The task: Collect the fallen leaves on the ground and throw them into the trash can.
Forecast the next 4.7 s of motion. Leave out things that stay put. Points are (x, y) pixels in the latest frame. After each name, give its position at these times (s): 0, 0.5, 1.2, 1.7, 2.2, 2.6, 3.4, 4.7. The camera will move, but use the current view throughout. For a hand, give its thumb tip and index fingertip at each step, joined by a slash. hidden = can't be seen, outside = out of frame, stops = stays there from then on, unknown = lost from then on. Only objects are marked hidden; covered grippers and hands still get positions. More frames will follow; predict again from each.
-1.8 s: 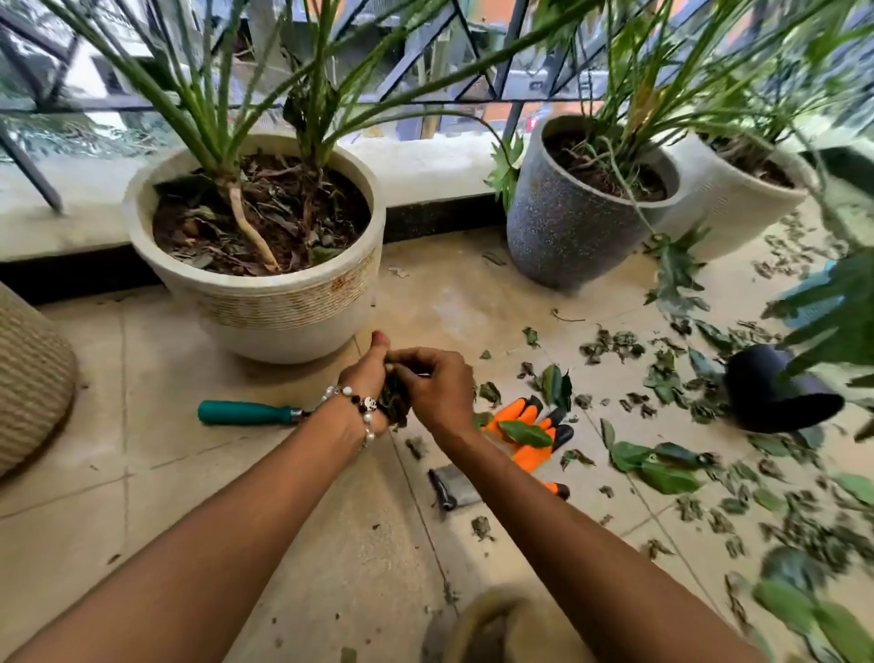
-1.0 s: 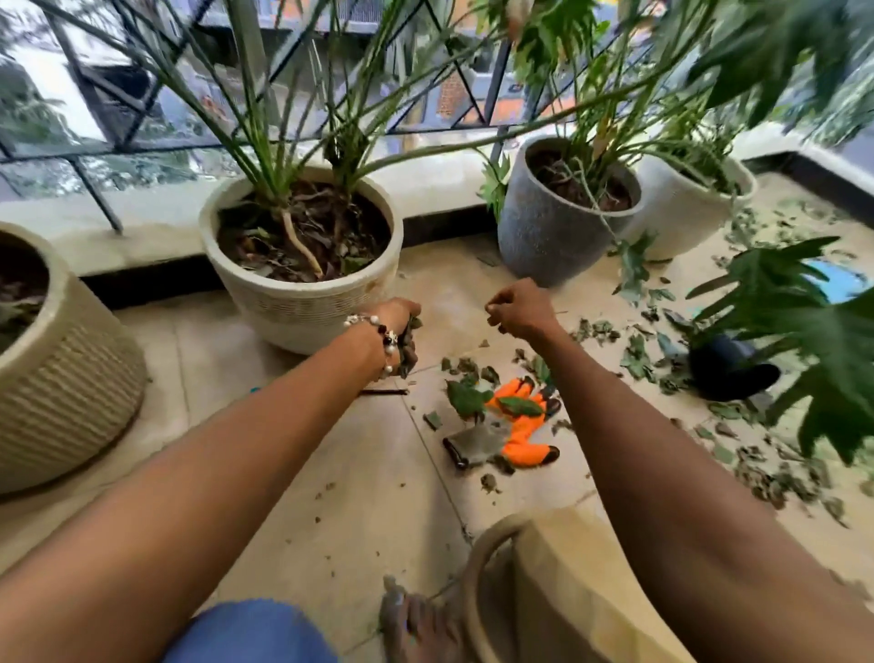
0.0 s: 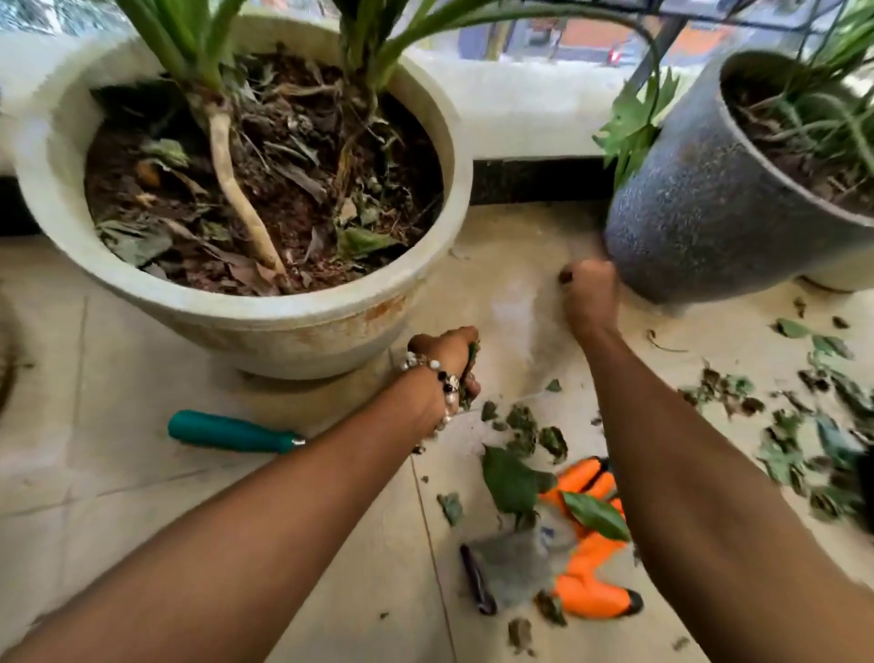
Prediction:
bunch of fallen leaves: (468, 372) (459, 396) (456, 403) (426, 465) (453, 475) (415, 483) (368, 462) (438, 487)
left hand: (474, 331)/(473, 347) (469, 358)/(458, 371) (476, 370)/(466, 387) (450, 428)/(440, 444) (441, 419)/(449, 452) (430, 406)/(433, 427) (392, 412)/(375, 435) (468, 414)/(470, 452)
right hand: (579, 280)/(568, 273) (613, 329)/(614, 303) (595, 407)/(590, 385) (491, 499)/(477, 452) (477, 469)/(485, 447) (426, 493)/(407, 436) (463, 449)/(468, 437) (480, 443)/(487, 432)

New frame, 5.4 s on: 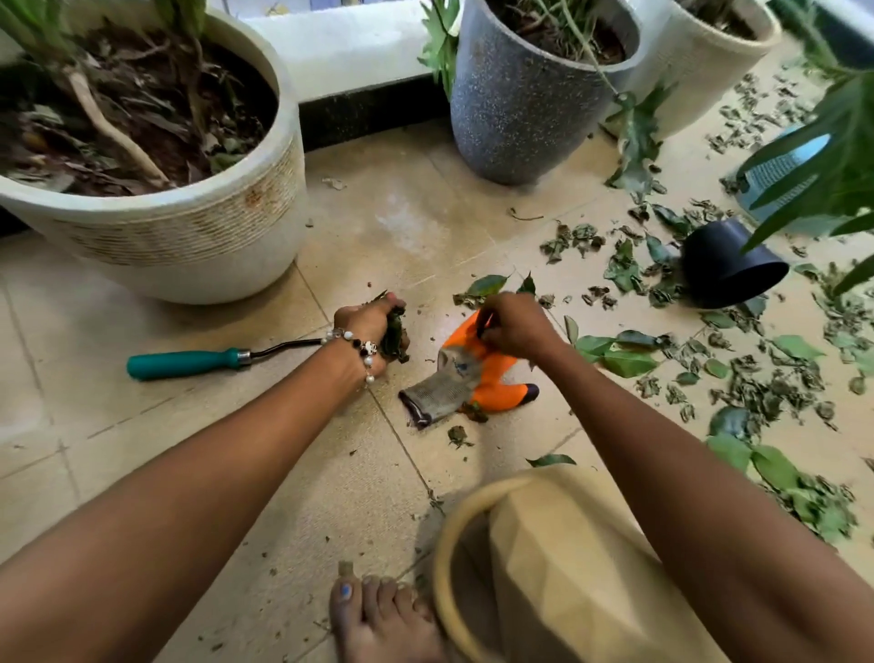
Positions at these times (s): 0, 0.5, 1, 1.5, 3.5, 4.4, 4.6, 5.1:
bunch of fallen leaves: (395, 334) (388, 333) (396, 333) (390, 310) (415, 353) (475, 350) (469, 353) (455, 363)
left hand: (402, 303)/(405, 310) (399, 299)/(400, 308) (404, 295)/(409, 313) (364, 259)/(398, 277) (428, 315)/(416, 332) (500, 309)/(495, 317) unknown
right hand: (487, 334)/(478, 326) (455, 305)/(453, 289) (487, 277)/(474, 266) (396, 292)/(372, 272) (390, 536)/(384, 557) (560, 412)/(572, 416) (541, 459)/(559, 429) (542, 447)/(561, 427)

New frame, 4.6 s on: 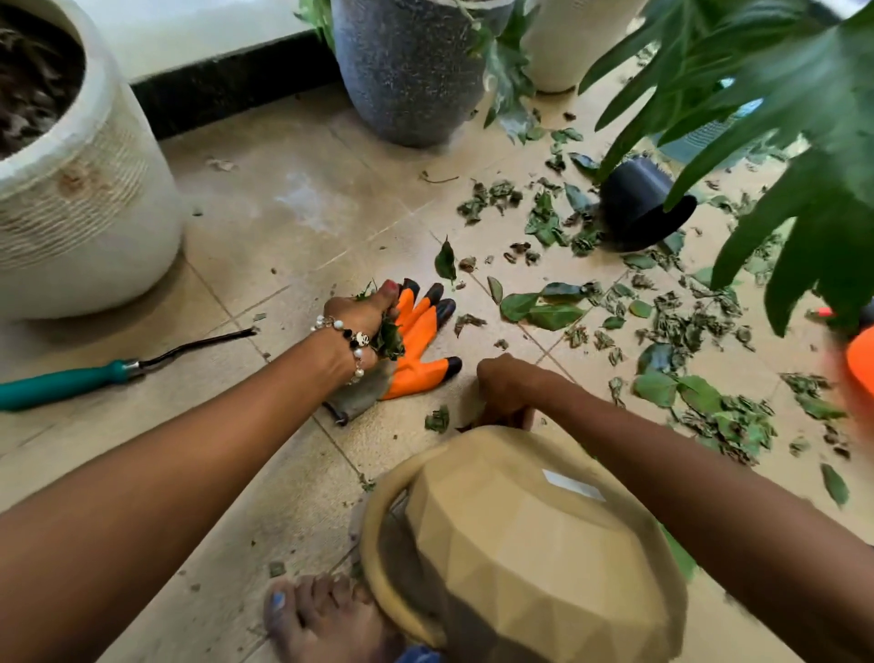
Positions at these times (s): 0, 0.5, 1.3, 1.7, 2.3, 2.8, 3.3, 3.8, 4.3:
bunch of fallen leaves: (389, 330) (373, 342) (413, 353) (361, 345) (380, 358) (350, 320) (329, 311) (362, 327) (375, 342)
right hand: (474, 425)/(492, 392) (474, 413)/(492, 390) (443, 331)/(433, 322) (414, 438)/(427, 404) (402, 319)/(409, 331) (459, 317)/(466, 309) (451, 292)/(438, 261) (491, 343)/(498, 296) (497, 339)/(487, 332)

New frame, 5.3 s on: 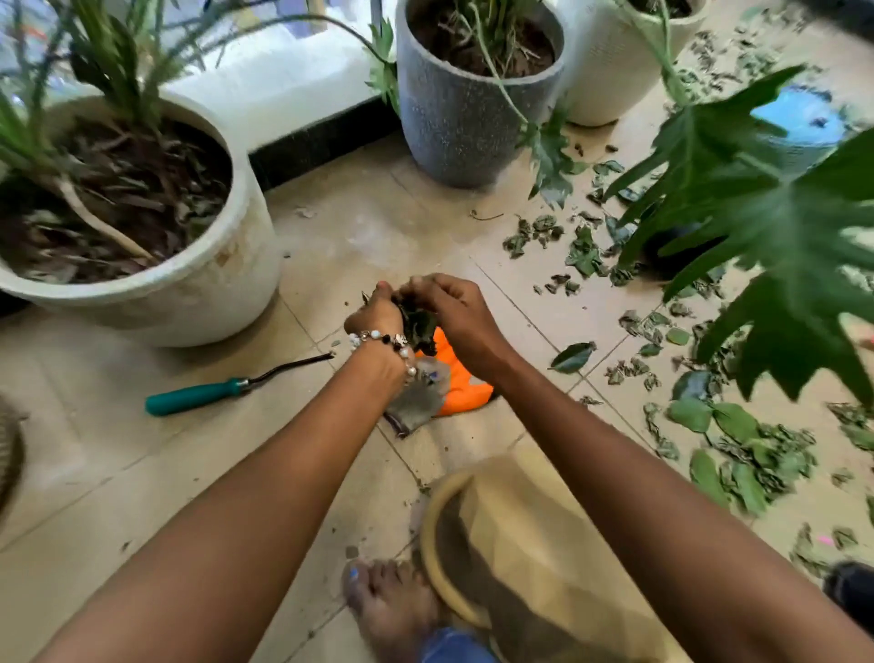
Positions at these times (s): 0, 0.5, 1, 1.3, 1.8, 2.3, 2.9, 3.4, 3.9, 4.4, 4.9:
bunch of fallen leaves: (417, 325) outside hidden hidden hidden hidden outside outside outside hidden hidden
left hand: (392, 287)/(404, 301) outside unknown
right hand: (412, 287)/(401, 295) outside unknown

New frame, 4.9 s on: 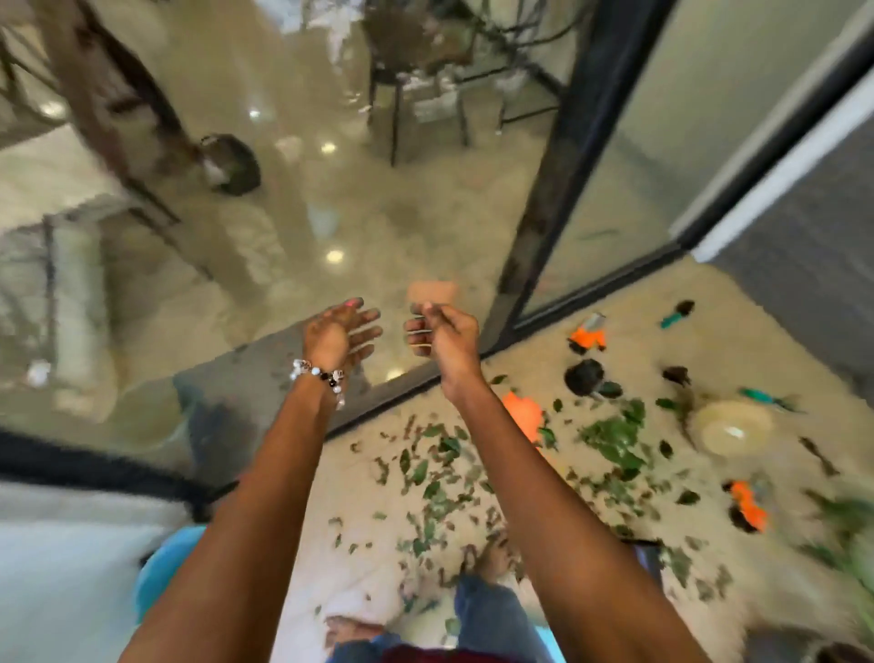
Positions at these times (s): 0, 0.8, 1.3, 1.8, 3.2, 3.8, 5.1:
bunch of green leaves: hidden (658, 387) (658, 387) (658, 387) (641, 391) (638, 387) (647, 402)
left hand: (352, 306)/(366, 303) (762, 309)/(779, 311) (750, 331)/(753, 337) (668, 354)/(658, 362) (640, 385)/(647, 387) (639, 382)/(641, 386) (649, 398)/(652, 401)
right hand: (426, 307)/(411, 312) (830, 337)/(815, 336) (809, 394)/(799, 394) (657, 403)/(654, 402) (644, 397)/(637, 389) (652, 402)/(657, 408) (647, 405)/(645, 401)

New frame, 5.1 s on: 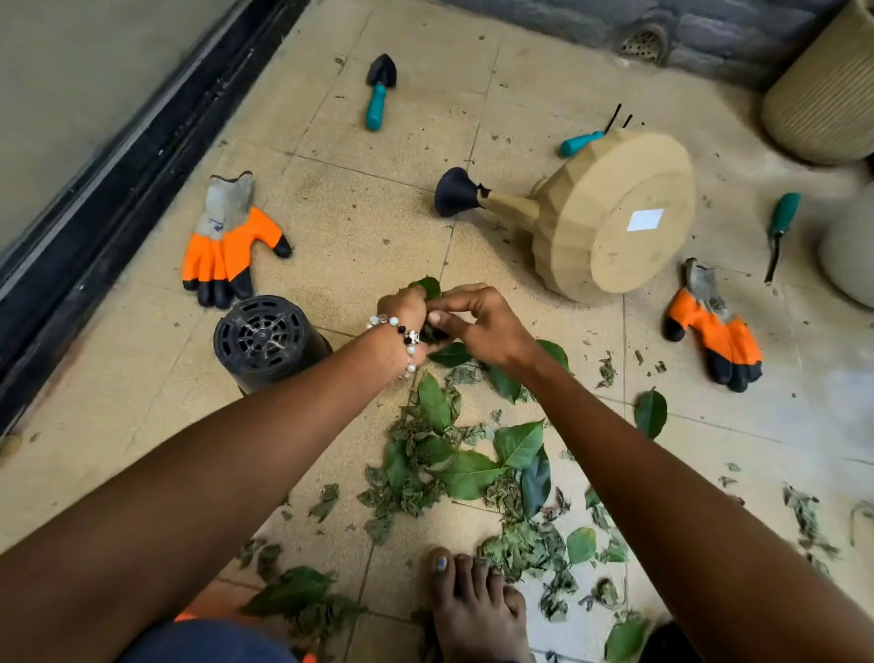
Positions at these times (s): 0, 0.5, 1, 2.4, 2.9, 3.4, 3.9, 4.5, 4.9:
bunch of green leaves: (429, 309) (377, 307) (386, 318) (565, 330) (648, 389) (694, 401) (658, 334) (626, 371) (616, 433)
left hand: (425, 294)/(435, 297) (398, 305)/(409, 300) (396, 324)/(416, 307) (501, 293)/(488, 329) (568, 304)/(568, 346) (573, 348)/(584, 361) (522, 337)/(541, 339) (527, 342)/(519, 351) (513, 306)/(514, 350)
right hand: (433, 320)/(422, 311) (498, 354)/(498, 350) (451, 366)/(444, 352) (551, 371)/(538, 362) (572, 358)/(565, 324) (641, 421)/(663, 412) (650, 365)/(648, 362) (572, 377)/(564, 367) (513, 358)/(497, 352)

